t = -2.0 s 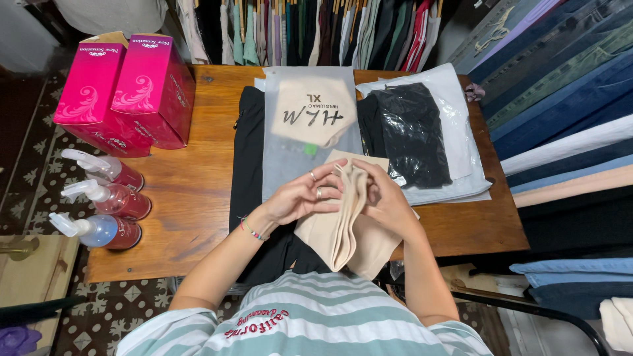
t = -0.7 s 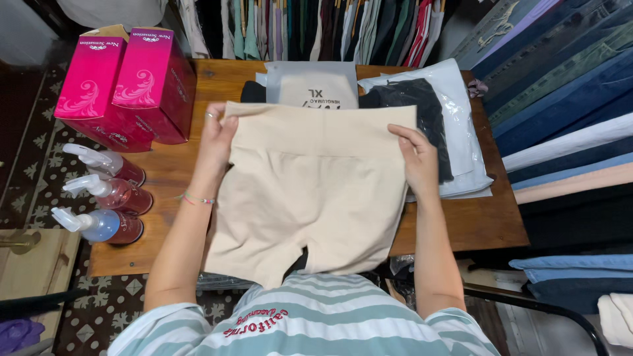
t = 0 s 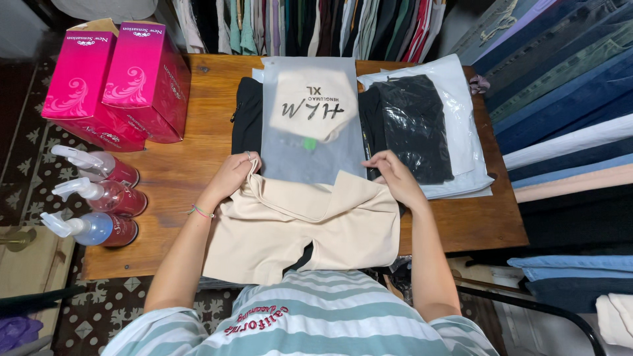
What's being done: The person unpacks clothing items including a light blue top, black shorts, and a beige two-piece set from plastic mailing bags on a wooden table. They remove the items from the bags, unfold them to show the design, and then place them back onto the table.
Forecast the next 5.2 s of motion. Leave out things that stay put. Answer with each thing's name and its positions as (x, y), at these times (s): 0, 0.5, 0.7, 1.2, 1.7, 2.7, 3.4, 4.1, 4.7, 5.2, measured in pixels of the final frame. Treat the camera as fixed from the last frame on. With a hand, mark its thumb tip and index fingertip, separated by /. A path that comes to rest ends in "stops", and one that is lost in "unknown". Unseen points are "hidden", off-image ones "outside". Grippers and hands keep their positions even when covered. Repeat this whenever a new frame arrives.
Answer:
beige shorts: (305, 223) (302, 229) (302, 229) (302, 229) (302, 229) (302, 229) (298, 223) (309, 232) (312, 239) (311, 189)
beige strappy top: (313, 105) (309, 107) (311, 96) (310, 107) (307, 101) (370, 204) (422, 132) (427, 140) stops
frosted HLM zip bag: (312, 121) (308, 122) (313, 114) (312, 125) (308, 119) (318, 118) (314, 130) (318, 122) (316, 79) (316, 79)
left hand: (254, 169)/(260, 177) (320, 176)/(322, 153) (324, 166)/(327, 125) (316, 139)/(324, 130) (334, 153)/(327, 158) (275, 74)/(286, 62) (247, 187)/(242, 162) (297, 232)/(283, 232) (278, 210)/(271, 207) (302, 109)/(285, 102)
right hand: (383, 167)/(372, 166) (354, 129)/(350, 137) (364, 103)/(357, 106) (391, 146)/(380, 155) (311, 133)/(307, 126) (382, 226)/(388, 194) (417, 186)/(408, 151) (326, 192)/(312, 176) (378, 263)/(376, 254) (380, 142)/(376, 128)

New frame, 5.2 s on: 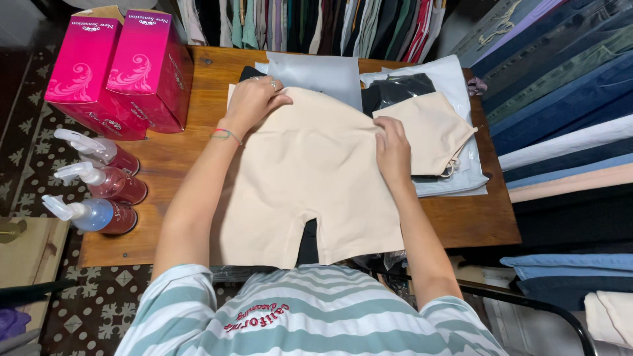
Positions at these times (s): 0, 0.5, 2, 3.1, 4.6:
beige shorts: (311, 178) (327, 195) stops
beige strappy top: (427, 133) (419, 127) (320, 117) (292, 104) (292, 104)
clear plastic bag with white insert: (435, 84) (435, 84) (435, 84) (443, 109) (361, 21)
black drawstring shorts: (404, 88) (404, 88) (404, 88) (418, 105) hidden
left hand: (303, 100)/(286, 93) (342, 191)/(349, 163) (244, 125)/(266, 135) (431, 185)/(453, 151) (367, 52)/(359, 53)
right hand: (379, 137)/(374, 122) (409, 173)/(394, 149) (390, 145)/(374, 138) (451, 165)/(449, 165) (342, 146)/(385, 112)

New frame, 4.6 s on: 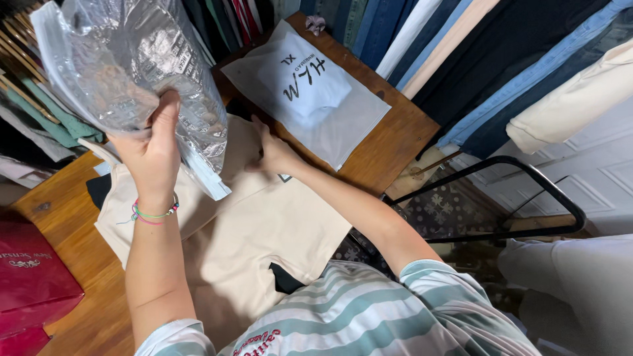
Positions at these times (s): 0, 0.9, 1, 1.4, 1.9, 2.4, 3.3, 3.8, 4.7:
clear plastic bag with white insert: (139, 79) (219, 123) (220, 120) (223, 122) (229, 129) (233, 130) (227, 138) (225, 141) (220, 164)
black drawstring shorts: hidden (207, 130) (209, 128) (212, 130) (218, 132) (219, 136) (216, 137) (217, 135) (216, 151)
left hand: (174, 101)/(167, 108) (256, 171)/(272, 142) (261, 179)/(274, 144) (237, 209)/(231, 204) (247, 211)/(240, 199) (241, 216)/(233, 216) (273, 200)/(266, 185) (265, 196)/(263, 190) (171, 124)/(143, 112)
right hand: (243, 178)/(253, 115) (319, 127)/(299, 128) (299, 156)/(302, 127) (313, 137)/(307, 123) (280, 186)/(275, 182) (243, 210)/(248, 208) (312, 168)/(307, 169) (298, 187)/(293, 186) (217, 180)/(197, 131)

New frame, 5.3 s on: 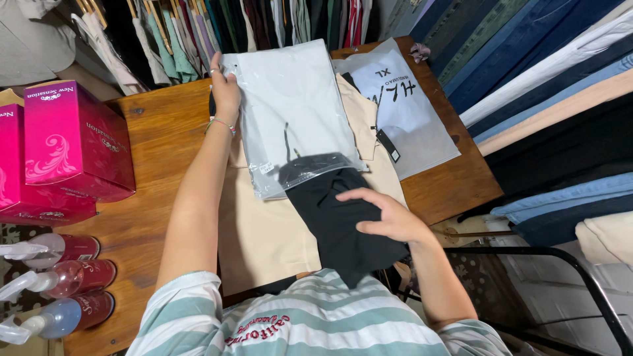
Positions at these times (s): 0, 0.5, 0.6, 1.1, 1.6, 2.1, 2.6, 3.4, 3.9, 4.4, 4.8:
clear plastic bag with white insert: (292, 117) (276, 85) stops
black drawstring shorts: (341, 218) (378, 194) (335, 170) (314, 155) (310, 203) (308, 189) (303, 195) (305, 211) (344, 204) (310, 187) (309, 219)
left hand: (230, 66)/(214, 34) (263, 92)/(269, 86) (293, 134)/(306, 127) (274, 151)/(273, 127) (259, 164)/(272, 156) (256, 156)/(260, 144) (292, 171)/(297, 159) (322, 174)/(329, 126) (217, 161)/(218, 170) (232, 119)/(219, 118) (242, 142)/(217, 107)
right hand: (360, 230)/(340, 203) (420, 205)/(423, 187) (378, 182)/(378, 148) (353, 147)/(351, 133) (365, 242)/(336, 192) (373, 129)/(362, 130) (355, 162)/(343, 141) (326, 232)/(323, 223) (479, 135)/(466, 134) (361, 83)/(364, 91) (404, 99)/(424, 79)

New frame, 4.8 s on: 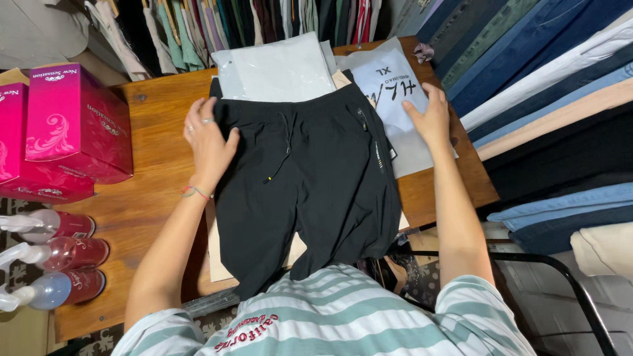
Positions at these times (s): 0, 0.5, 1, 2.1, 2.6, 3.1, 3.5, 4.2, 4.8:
frosted HLM zip bag: (401, 104) (404, 97) (404, 85) (291, 120) (290, 119) (289, 118) (288, 117) (287, 119) (292, 121)
light blue top: (396, 97) (398, 95) (398, 74) (293, 106) stops
left hand: (238, 134)/(215, 98) (323, 144)/(314, 108) (323, 142)/(315, 105) (260, 174)/(257, 173) (262, 186)/(258, 176) (260, 184)/(251, 170) (276, 204)/(271, 195) (246, 194)/(251, 203) (295, 191)/(290, 191)
right hand: (401, 99)/(423, 80) (375, 104)/(419, 71) (395, 87)/(418, 61) (318, 119)/(341, 93) (307, 161)/(299, 152) (258, 205)/(258, 200) (270, 197)/(272, 196) (353, 177)/(354, 174) (358, 186)/(352, 182)

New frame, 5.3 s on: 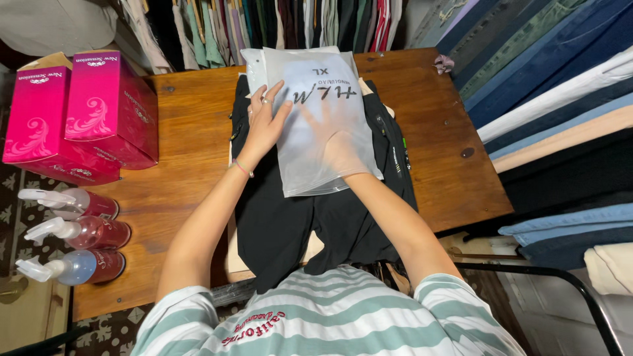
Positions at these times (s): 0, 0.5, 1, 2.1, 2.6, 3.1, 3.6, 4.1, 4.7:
frosted HLM zip bag: (321, 121) (323, 118) (315, 121) (309, 103) stops
light blue top: (321, 99) (326, 111) (323, 192) (351, 176) (350, 179) (346, 181) (344, 86) (310, 94) (310, 106)
light blue folded shorts: hidden hidden hidden (385, 197) (380, 206) (371, 210) (354, 202) (362, 186) (362, 186)
left hand: (294, 106)/(286, 84) (285, 63)/(290, 49) (278, 73)/(282, 60) (321, 202)/(326, 162) (327, 166)/(328, 171) (353, 180)/(353, 170) (309, 64)/(333, 53) (257, 103)/(253, 76) (284, 68)/(291, 84)
right hand: (308, 171)/(302, 112) (312, 114)/(311, 94) (342, 212)/(319, 205) (375, 180)/(374, 178) (383, 175)/(379, 163) (379, 185)/(378, 169) (390, 142)/(344, 145) (389, 65)/(378, 63) (378, 65)/(381, 54)

